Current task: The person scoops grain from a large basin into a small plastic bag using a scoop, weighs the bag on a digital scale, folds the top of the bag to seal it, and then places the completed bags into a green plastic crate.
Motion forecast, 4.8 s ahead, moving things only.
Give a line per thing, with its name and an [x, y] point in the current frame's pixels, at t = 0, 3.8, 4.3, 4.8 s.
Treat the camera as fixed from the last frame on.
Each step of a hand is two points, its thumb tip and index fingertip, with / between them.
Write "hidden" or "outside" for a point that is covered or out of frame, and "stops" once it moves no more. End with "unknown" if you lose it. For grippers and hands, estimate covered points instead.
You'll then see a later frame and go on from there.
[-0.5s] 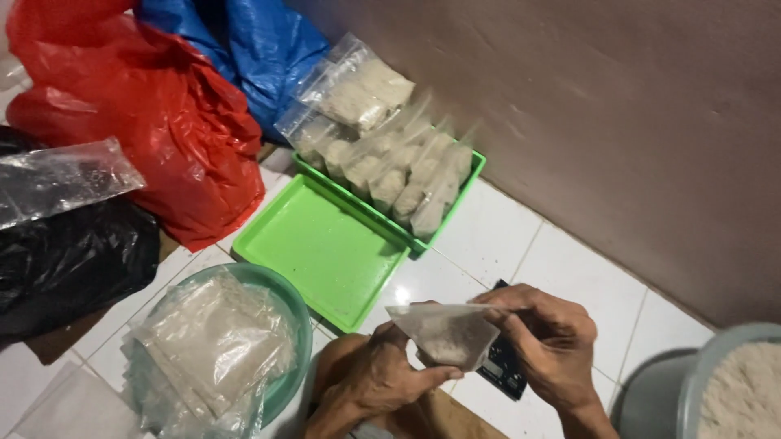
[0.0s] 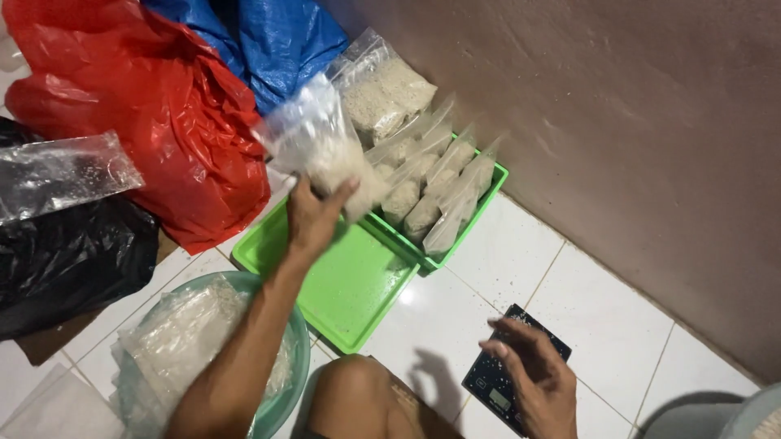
clear plastic bag filled with grain: [325, 152] [299, 188] stops
small clear plastic bag: hidden hidden [225, 369] [185, 385]
left hand: [353, 180]/[325, 170] [244, 314]/[189, 308] [220, 317]/[163, 296] [154, 346]/[84, 304]

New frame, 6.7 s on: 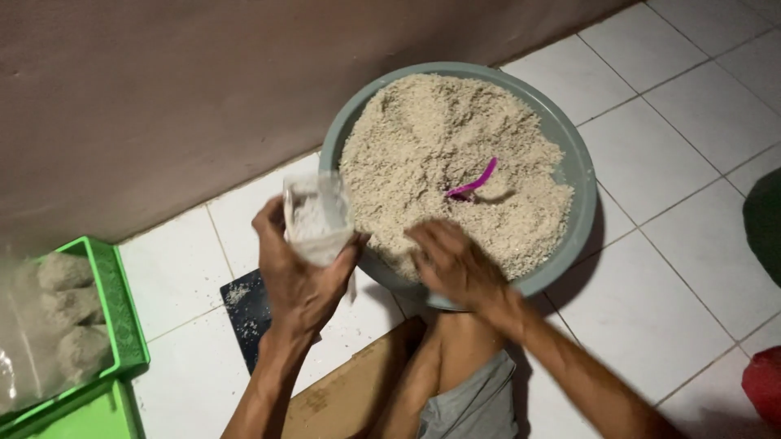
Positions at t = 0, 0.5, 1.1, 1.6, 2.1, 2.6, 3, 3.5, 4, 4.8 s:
small clear plastic bag: [317, 219] [361, 193] [359, 197] [372, 191] [406, 165] [427, 181] [418, 184] [424, 182] [397, 174] [398, 174]
purple plastic scoop: [471, 184] [460, 189] [476, 134] [452, 165] [478, 153] [480, 142] [421, 156] [475, 136] [551, 171] [525, 203]
left hand: [360, 242]/[285, 200] [397, 212]/[329, 165] [394, 222]/[326, 163] [401, 217]/[342, 161] [433, 193]/[372, 135] [447, 207]/[401, 143] [437, 205]/[393, 152] [440, 203]/[395, 154] [415, 198]/[372, 156] [423, 198]/[369, 152]
right hand: [411, 253]/[405, 235] [492, 197]/[485, 200] [509, 142]/[506, 146] [459, 176]/[458, 180] [502, 155]/[499, 161] [520, 138]/[517, 145] [477, 169]/[472, 170] [514, 131]/[531, 139] [580, 165]/[590, 180] [533, 207]/[533, 214]

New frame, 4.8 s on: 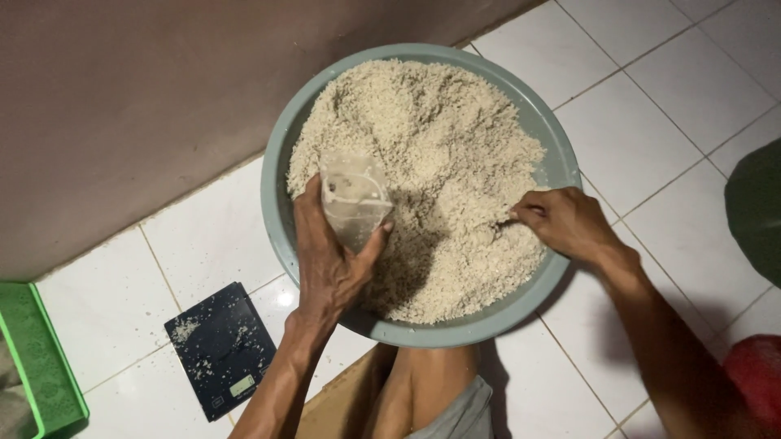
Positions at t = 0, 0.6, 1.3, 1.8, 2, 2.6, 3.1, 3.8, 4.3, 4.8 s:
small clear plastic bag: [355, 200] [383, 208] [368, 223] [382, 208] [379, 209] [342, 216] [348, 220] [369, 219] [374, 221] [365, 222]
purple plastic scoop: [506, 218] [463, 149] [368, 205] [438, 155] [470, 160] [501, 215] [450, 216] [474, 183] [415, 162] [360, 197]
left hand: [386, 227]/[317, 175] [406, 234]/[348, 182] [402, 249]/[321, 194] [389, 247]/[339, 207] [388, 247]/[335, 206] [370, 248]/[312, 214] [373, 251]/[322, 215] [381, 254]/[335, 216] [384, 252]/[335, 214] [394, 252]/[333, 207]
right hand: [515, 221]/[514, 226] [512, 154]/[510, 148] [420, 192]/[411, 194] [483, 144]/[505, 156] [515, 154]/[517, 148] [531, 217]/[540, 226] [464, 217]/[468, 231] [517, 188]/[511, 184] [465, 166]/[458, 152] [413, 196]/[406, 195]

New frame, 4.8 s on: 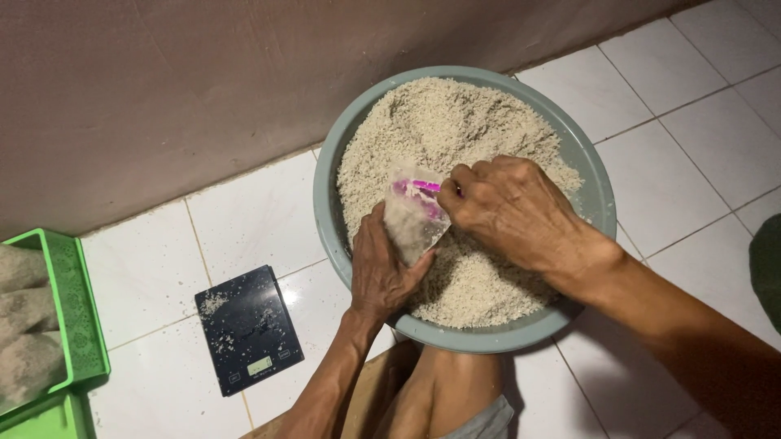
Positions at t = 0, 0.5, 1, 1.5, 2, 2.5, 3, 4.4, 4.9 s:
small clear plastic bag: [414, 219] [418, 217] [418, 212] [419, 213] [419, 212] [411, 216] [418, 216] [420, 218] [397, 199]
purple plastic scoop: [420, 193] [455, 181] [549, 236] [532, 271] [520, 241] [525, 215] [480, 162] [458, 191] [507, 144]
left hand: [437, 252]/[386, 201] [432, 249]/[382, 202] [427, 250]/[383, 202] [425, 247]/[384, 202] [428, 247]/[383, 197] [426, 251]/[382, 197] [431, 253]/[388, 204] [435, 267]/[384, 209] [415, 236]/[384, 209]
right hand: [470, 198]/[463, 197] [498, 183]/[511, 180] [588, 241]/[585, 238] [554, 276]/[557, 280] [554, 244]/[551, 247] [558, 222]/[552, 220] [518, 161]/[514, 157] [506, 173]/[515, 182] [550, 140]/[577, 165]

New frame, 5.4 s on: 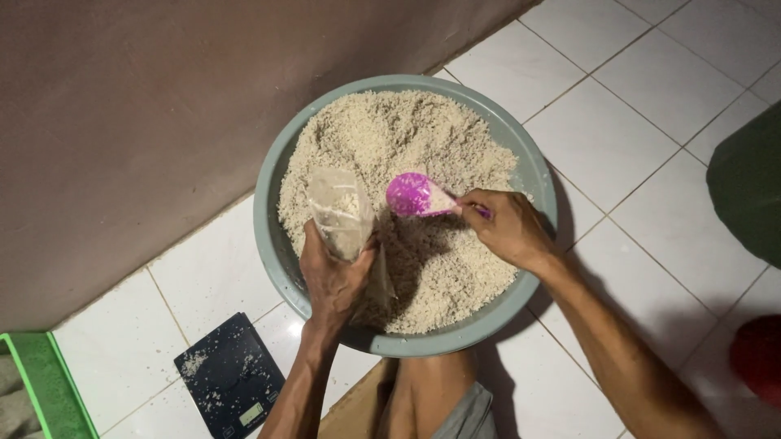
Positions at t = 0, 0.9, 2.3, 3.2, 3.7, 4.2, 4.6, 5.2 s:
small clear plastic bag: [342, 217] [337, 224] [356, 222] [336, 219] [365, 230] [367, 236] [386, 224] [382, 230]
purple plastic scoop: [427, 198] [436, 204] [398, 162] [402, 206] [410, 205] [419, 204] [427, 203] [427, 203]
left hand: [376, 244]/[333, 218] [370, 235]/[320, 217] [372, 251]/[333, 221] [367, 238]/[316, 211] [388, 261]/[360, 214] [335, 242]/[288, 214] [375, 244]/[322, 195] [368, 248]/[336, 207]
right hand: [465, 221]/[462, 219] [454, 219]/[452, 220] [441, 162]/[447, 166] [418, 206]/[407, 198] [397, 232]/[392, 230] [389, 215]/[378, 219] [415, 211]/[418, 213] [414, 215]/[419, 219]

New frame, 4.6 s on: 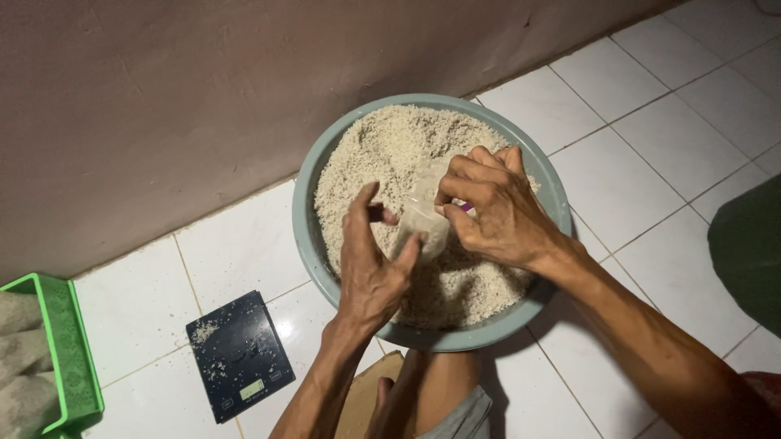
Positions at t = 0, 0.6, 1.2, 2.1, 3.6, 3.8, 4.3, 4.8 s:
small clear plastic bag: [423, 219] [422, 222] [433, 213] [426, 210] [422, 206] [423, 201] [425, 196] [417, 193]
left hand: [415, 232]/[374, 184] [410, 234]/[386, 195] [401, 247]/[421, 228] [401, 225]/[414, 218] [378, 211]/[364, 152] [391, 216]/[365, 162] [446, 261]/[404, 207] [448, 248]/[389, 187]
right hand: [451, 211]/[455, 213] [450, 215]/[455, 218] [484, 213]/[505, 221] [455, 223]/[460, 200] [467, 200]/[437, 205] [468, 187]/[443, 197] [470, 180]/[470, 189] [452, 199]/[467, 205]

